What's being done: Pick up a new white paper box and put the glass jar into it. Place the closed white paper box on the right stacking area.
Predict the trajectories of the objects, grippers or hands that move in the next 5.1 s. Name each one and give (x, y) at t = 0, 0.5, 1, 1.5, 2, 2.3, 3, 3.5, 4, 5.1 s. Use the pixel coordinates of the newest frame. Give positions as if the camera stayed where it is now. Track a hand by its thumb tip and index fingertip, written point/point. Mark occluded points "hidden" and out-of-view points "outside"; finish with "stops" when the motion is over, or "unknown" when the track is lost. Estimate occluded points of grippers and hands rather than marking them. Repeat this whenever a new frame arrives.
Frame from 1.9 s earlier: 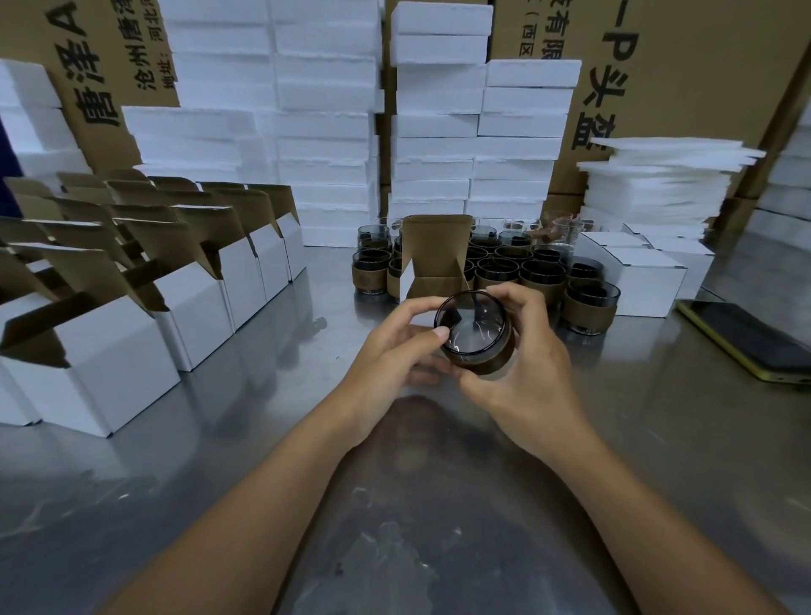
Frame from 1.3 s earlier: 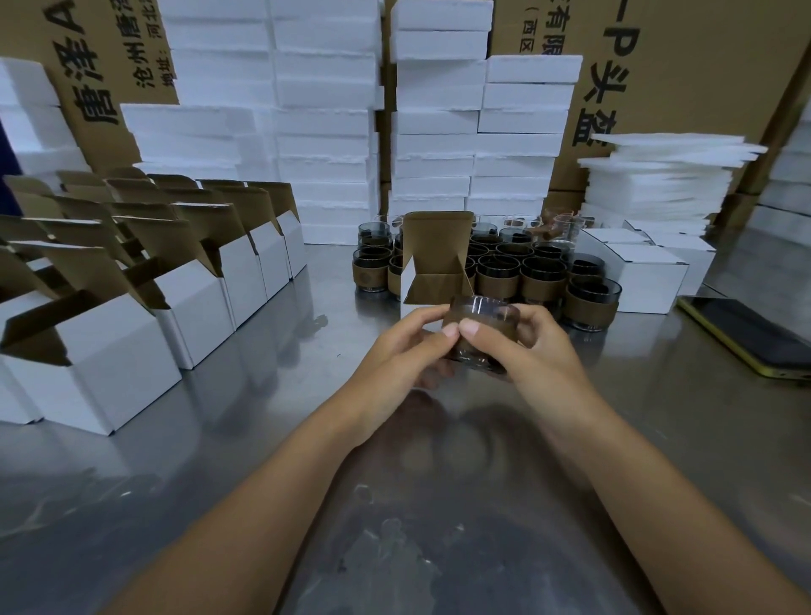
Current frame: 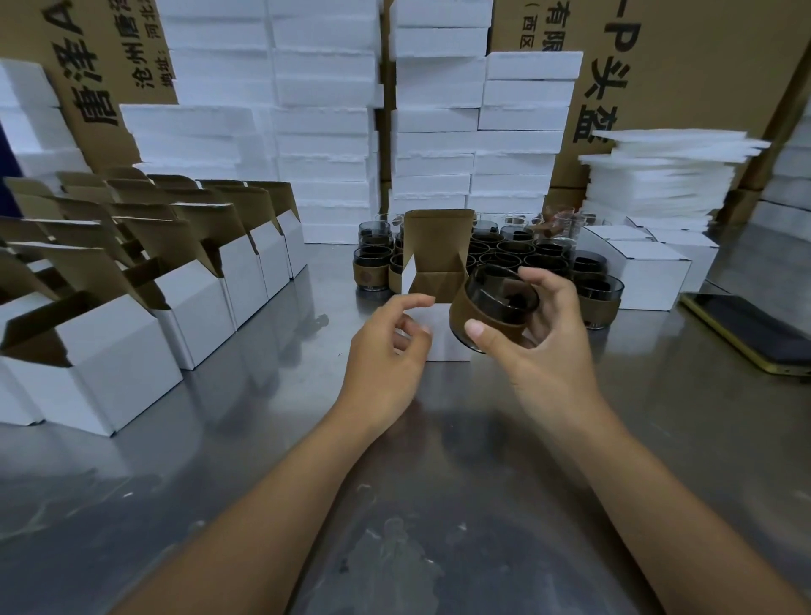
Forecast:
glass jar with brown sleeve: (493, 309) (483, 304) (496, 288) (493, 305) (483, 330) (485, 337) hidden hidden hidden hidden
white paper box: (436, 317) (444, 335) (485, 361) (484, 362) (479, 364) (481, 363) (479, 368) (476, 369) (470, 360) (702, 249)
left hand: (424, 319)/(436, 292) (433, 325)/(439, 305) (474, 345)/(465, 340) (472, 349)/(459, 345) (477, 349)/(458, 347) (457, 310)/(457, 275) (447, 322)/(457, 308) (456, 306)/(456, 310) (445, 332)/(426, 279) (440, 312)/(441, 298)
right hand: (460, 326)/(512, 274) (452, 331)/(501, 267) (480, 303)/(520, 257) (469, 331)/(491, 328) (476, 324)/(478, 352) (525, 295)/(507, 278) (503, 318)/(489, 307) (478, 316)/(475, 304) (460, 331)/(456, 322) (656, 274)/(775, 187)

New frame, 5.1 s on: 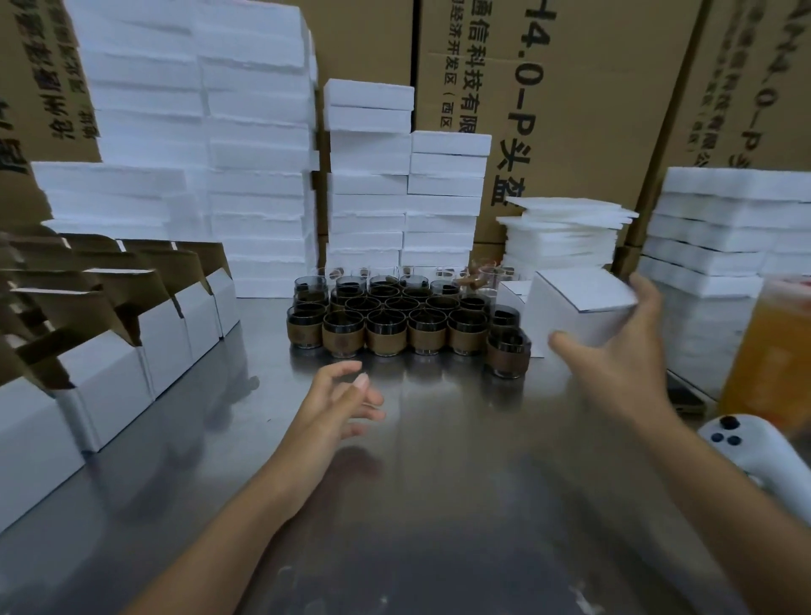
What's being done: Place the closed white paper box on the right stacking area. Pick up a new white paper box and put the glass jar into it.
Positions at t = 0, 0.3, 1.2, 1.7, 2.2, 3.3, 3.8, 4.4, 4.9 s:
white paper box: (577, 317) (593, 352) (574, 351) stops
white paper box: (25, 446) (25, 446) (25, 446) (25, 446) (25, 446) (291, 398) (355, 374) stops
glass jar with brown sleeve: (508, 353) (508, 353) (508, 353) (508, 353) (508, 353) (508, 353) (508, 353) (505, 352) (493, 369)
left hand: (363, 378)/(368, 361) (372, 381)/(378, 367) (373, 380)/(383, 374) (342, 390)/(353, 386) (57, 397)/(46, 366) (351, 386)/(337, 326) (421, 385)/(409, 332) (400, 392)/(400, 390) (393, 390)/(394, 376)
right hand: (549, 334)/(626, 265) (566, 353)/(632, 315) (480, 301)/(495, 261) (415, 407)/(407, 412) (415, 410)/(407, 418) (410, 416)/(398, 421) (410, 396)/(403, 403) (504, 366)/(526, 333) (471, 360)/(499, 361)

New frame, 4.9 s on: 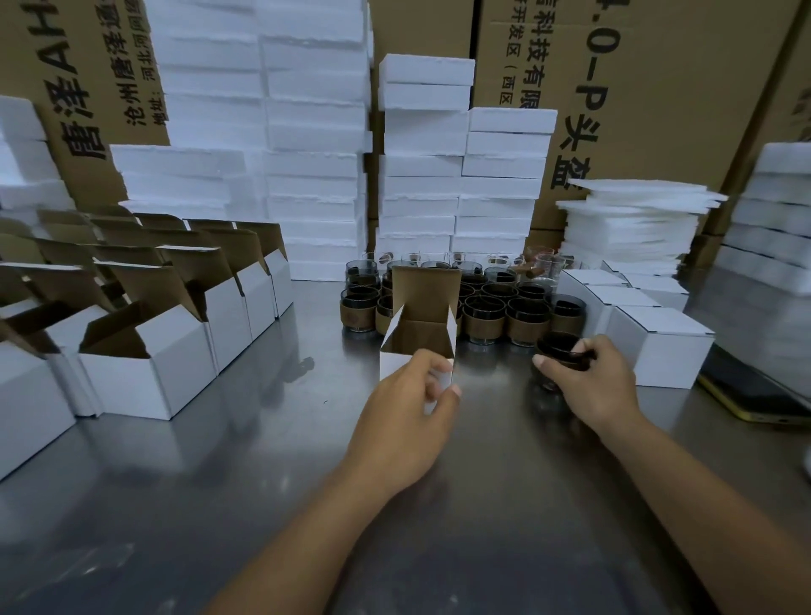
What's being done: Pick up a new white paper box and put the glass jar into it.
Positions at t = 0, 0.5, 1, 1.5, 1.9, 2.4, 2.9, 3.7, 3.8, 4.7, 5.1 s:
glass jar with brown sleeve: (561, 363) (482, 362) (476, 374) (482, 367) (484, 366) (481, 377) (471, 371) (472, 367) (479, 365) (490, 361) (482, 360)
left hand: (456, 379)/(457, 365) (445, 350)/(465, 364) (451, 360)/(465, 365) (468, 370)/(445, 377) (463, 365)/(452, 373) (435, 363)/(466, 353) (431, 347)/(457, 332) (439, 357)/(444, 324) (436, 354)/(440, 325) (442, 356)/(457, 328) (408, 343)/(430, 326)
right hand: (535, 352)/(568, 355) (497, 344)/(460, 347) (474, 364)/(461, 353) (506, 340)/(450, 360) (502, 337)/(451, 359) (442, 386)/(497, 352) (427, 405)/(475, 331) (430, 401)/(468, 332) (441, 390)/(472, 337) (495, 359)/(467, 353) (445, 389)/(486, 330)

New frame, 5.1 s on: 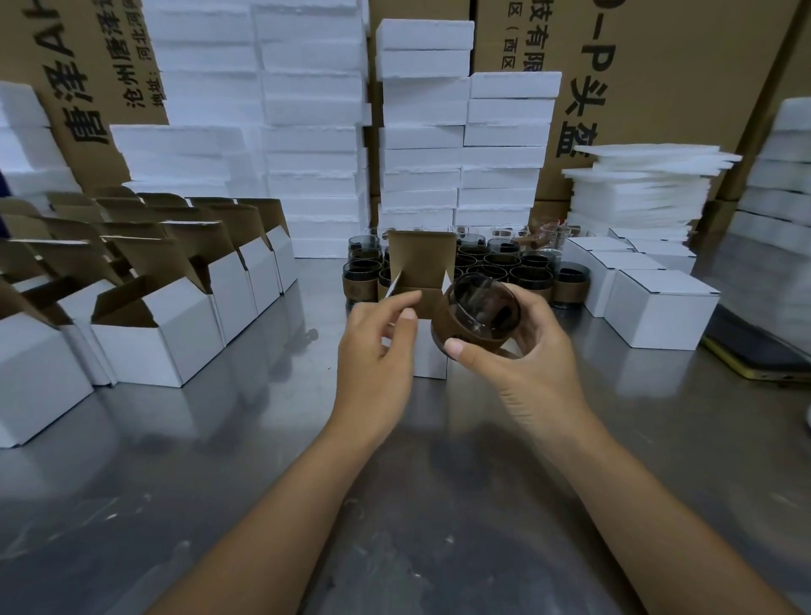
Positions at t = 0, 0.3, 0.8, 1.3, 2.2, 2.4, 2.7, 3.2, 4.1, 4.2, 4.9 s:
white paper box: (418, 326) (419, 331) (476, 370) (490, 378) (477, 375) (481, 374) (478, 373) (478, 375) (468, 373) stops
glass jar with brown sleeve: (476, 317) (472, 313) (477, 297) (500, 302) (478, 343) (477, 347) hidden hidden hidden hidden hidden
left hand: (405, 305)/(426, 288) (410, 337)/(406, 306) (466, 358)/(457, 350) (482, 368)/(467, 360) (483, 363)/(473, 346) (447, 317)/(433, 273) (446, 328)/(428, 299) (439, 332)/(447, 324) (429, 330)/(438, 313) (426, 333)/(436, 309) (445, 346)/(439, 307)
right hand: (441, 348)/(481, 290) (440, 343)/(484, 274) (467, 321)/(491, 304) (473, 330)/(508, 317) (475, 328)/(461, 358) (525, 302)/(518, 279) (495, 335)/(502, 290) (512, 321)/(492, 318) (456, 337)/(477, 320) (463, 327)/(471, 325) (431, 381)/(464, 327)

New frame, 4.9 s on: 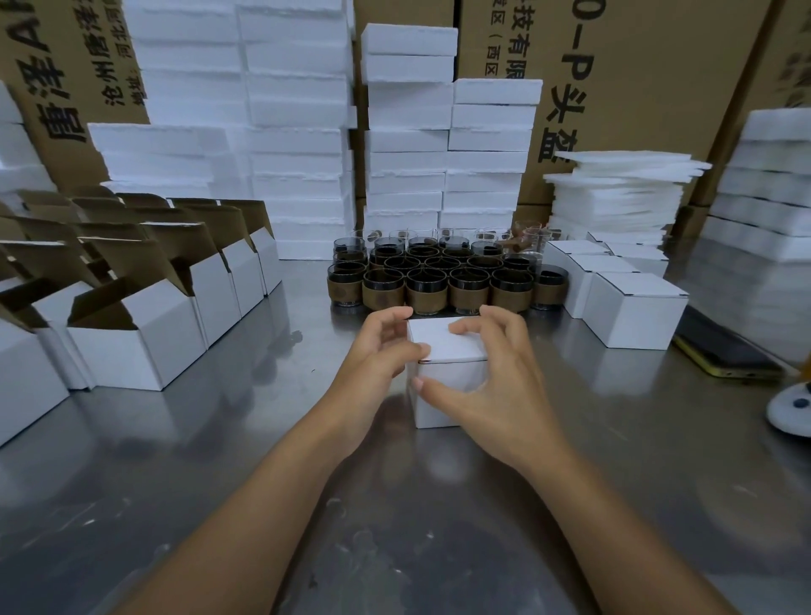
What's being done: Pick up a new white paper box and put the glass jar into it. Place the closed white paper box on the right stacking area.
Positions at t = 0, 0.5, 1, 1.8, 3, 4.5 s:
white paper box: (449, 373) (591, 366) (670, 346) (678, 344) stops
white paper box: (137, 334) (137, 334) (137, 334) (137, 334) (317, 308) (381, 315)
glass jar with brown sleeve: (469, 290) (469, 290) (469, 290) (469, 290) (469, 290) (472, 318)
left hand: (427, 347)/(421, 308) (414, 335)/(414, 315) (418, 341)/(421, 320) (356, 328)/(367, 319) (327, 292)/(332, 301) (411, 329)/(419, 338)
right hand: (413, 381)/(446, 328) (567, 376)/(601, 329) (651, 350)/(701, 319) (486, 354)/(484, 356) (483, 356)/(482, 359) (451, 313)/(485, 309)

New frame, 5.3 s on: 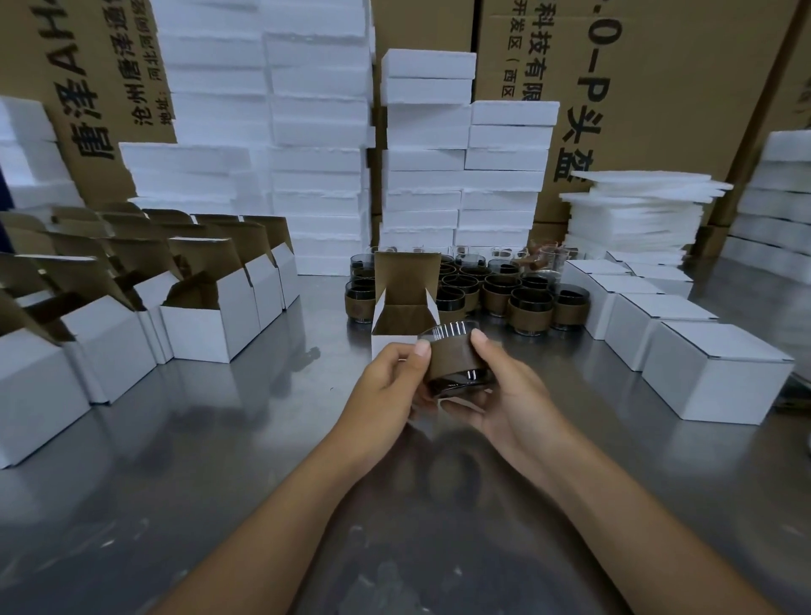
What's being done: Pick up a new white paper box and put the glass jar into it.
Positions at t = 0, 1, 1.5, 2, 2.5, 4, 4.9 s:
white paper box: (403, 332) (403, 332) (403, 332) (403, 332) (403, 332) (421, 365) (468, 394)
glass jar with brown sleeve: (455, 358) (466, 354) (461, 360) (445, 342) (456, 345) (471, 332) (468, 346)
left hand: (423, 343)/(436, 357) (428, 344)/(454, 346) (417, 334)/(453, 335) (420, 340)/(428, 312) (416, 334)/(439, 320) (419, 354)/(422, 355) (461, 380)/(444, 379)
right hand: (469, 335)/(436, 348) (467, 341)/(453, 337) (448, 369)/(472, 323) (435, 379)/(460, 307) (470, 338)/(469, 311) (449, 347)/(490, 301) (454, 357)/(462, 351)

